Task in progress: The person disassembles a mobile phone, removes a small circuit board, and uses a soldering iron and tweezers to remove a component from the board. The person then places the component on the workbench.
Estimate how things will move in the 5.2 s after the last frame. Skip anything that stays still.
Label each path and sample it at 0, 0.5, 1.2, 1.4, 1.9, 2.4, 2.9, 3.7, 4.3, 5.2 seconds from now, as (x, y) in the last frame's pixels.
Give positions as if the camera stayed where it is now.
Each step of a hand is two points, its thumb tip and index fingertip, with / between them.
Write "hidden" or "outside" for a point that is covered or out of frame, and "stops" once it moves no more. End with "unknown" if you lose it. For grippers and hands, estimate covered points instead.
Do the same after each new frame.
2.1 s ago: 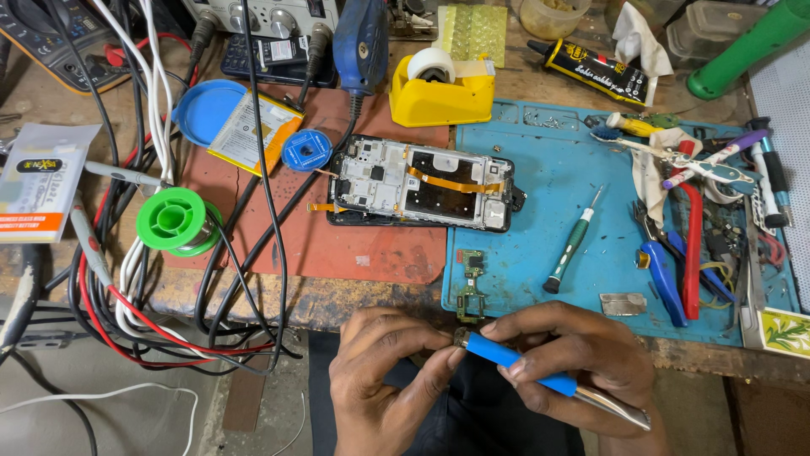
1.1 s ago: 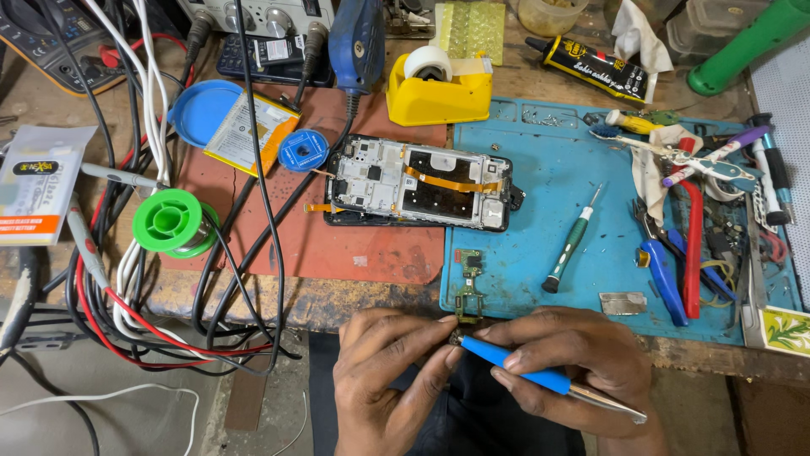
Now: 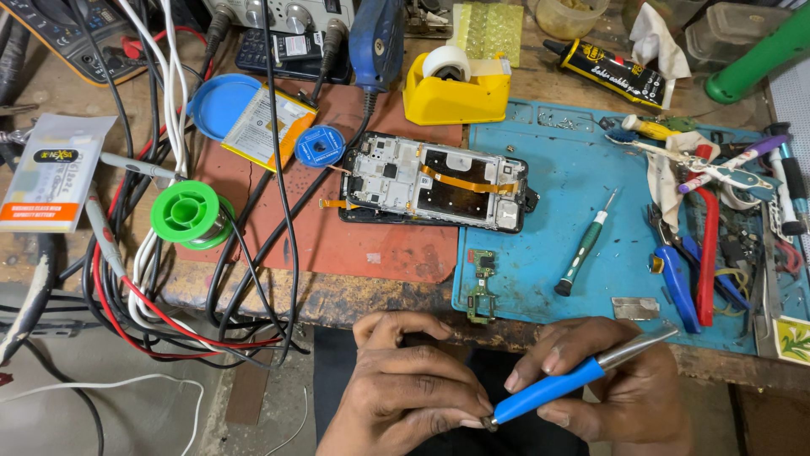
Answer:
metal brush with blue sleeve: (580, 376) (585, 378) (619, 298) (619, 304) (573, 266) (574, 279) (575, 288) (570, 288) (575, 293) (575, 298)
left hand: (475, 420)/(481, 404) (478, 413)/(486, 387) (504, 324)/(455, 295) (499, 319)/(462, 290) (492, 326)/(459, 295) stops
right hand: (548, 417)/(556, 371) (546, 414)/(564, 384) (557, 297)/(592, 270) (547, 298)/(587, 273) (515, 270)/(546, 245) (515, 276)/(548, 254) (513, 281)/(546, 260) (518, 281)/(546, 267) stops

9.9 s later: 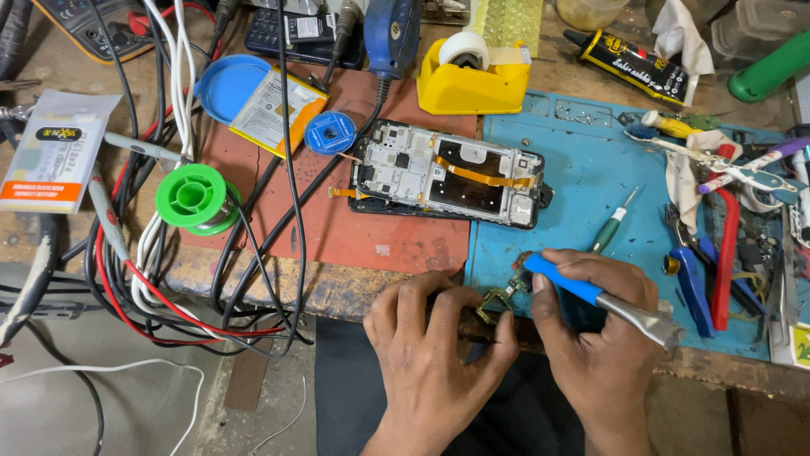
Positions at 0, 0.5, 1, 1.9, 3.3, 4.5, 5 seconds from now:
metal brush with blue sleeve: (592, 294) (594, 290) (597, 286) (581, 291) (661, 306) (604, 269) (614, 270)
right hand: (533, 282)/(566, 270) (538, 281)/(570, 268) (540, 275)/(575, 265) (527, 278)/(561, 268) (583, 270)/(636, 278) (552, 278)/(608, 238) (557, 275)/(618, 243)

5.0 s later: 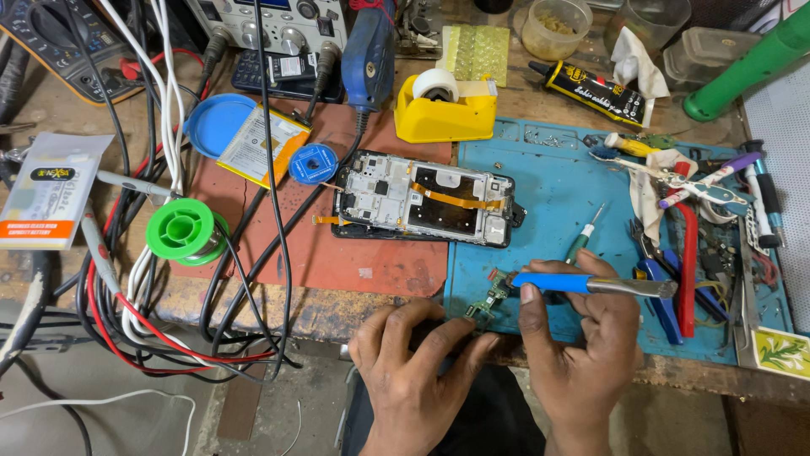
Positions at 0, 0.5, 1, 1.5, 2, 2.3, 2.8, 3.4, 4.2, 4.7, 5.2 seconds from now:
metal brush with blue sleeve: (582, 282) (607, 285) (578, 276) (563, 282) (533, 282) (537, 276) (548, 281) (544, 324) (541, 296) (531, 280) (555, 289)
small green circuit board: (489, 301) (488, 316) (496, 324) (491, 321) (488, 324) (485, 324) (484, 328) (477, 331) (480, 322) (475, 309) (480, 316)
left hand: (489, 338)/(465, 323) (490, 345)/(471, 335) (496, 368)/(486, 353) (497, 368)/(487, 352) (501, 370)/(490, 355) (502, 363)/(481, 341) (496, 366)/(477, 344) (493, 363)/(481, 353) (503, 358)/(481, 344) (500, 346)/(480, 336) (500, 359)/(483, 341)
right hand: (532, 290)/(584, 258) (543, 286)/(603, 263) (527, 291)/(576, 248) (520, 290)/(559, 255) (500, 297)/(530, 262) (501, 296)/(534, 255) (501, 299)/(542, 258) (498, 324)/(538, 285) (499, 302)/(529, 260) (497, 292)/(527, 256) (517, 295)/(550, 265)

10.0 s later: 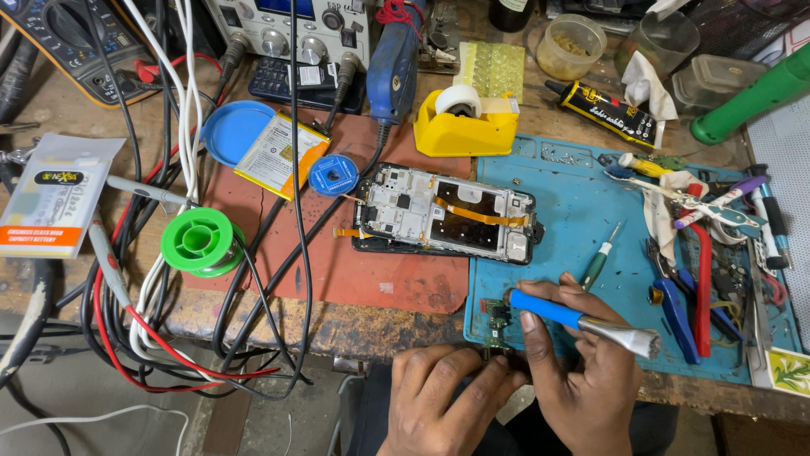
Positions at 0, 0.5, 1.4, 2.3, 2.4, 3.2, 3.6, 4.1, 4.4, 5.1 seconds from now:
metal brush with blue sleeve: (576, 319) (577, 320) (571, 316) (575, 317) (575, 318) (590, 298) (564, 312) (548, 305) (551, 306) (535, 310)
right hand: (530, 321)/(563, 293) (532, 322)/(565, 294) (530, 320)/(563, 288) (533, 320)/(565, 291) (533, 320)/(566, 291) (536, 318)/(575, 279) (513, 314)/(551, 287) (516, 315)/(547, 293) (517, 314)/(550, 292) (501, 325)/(528, 292)

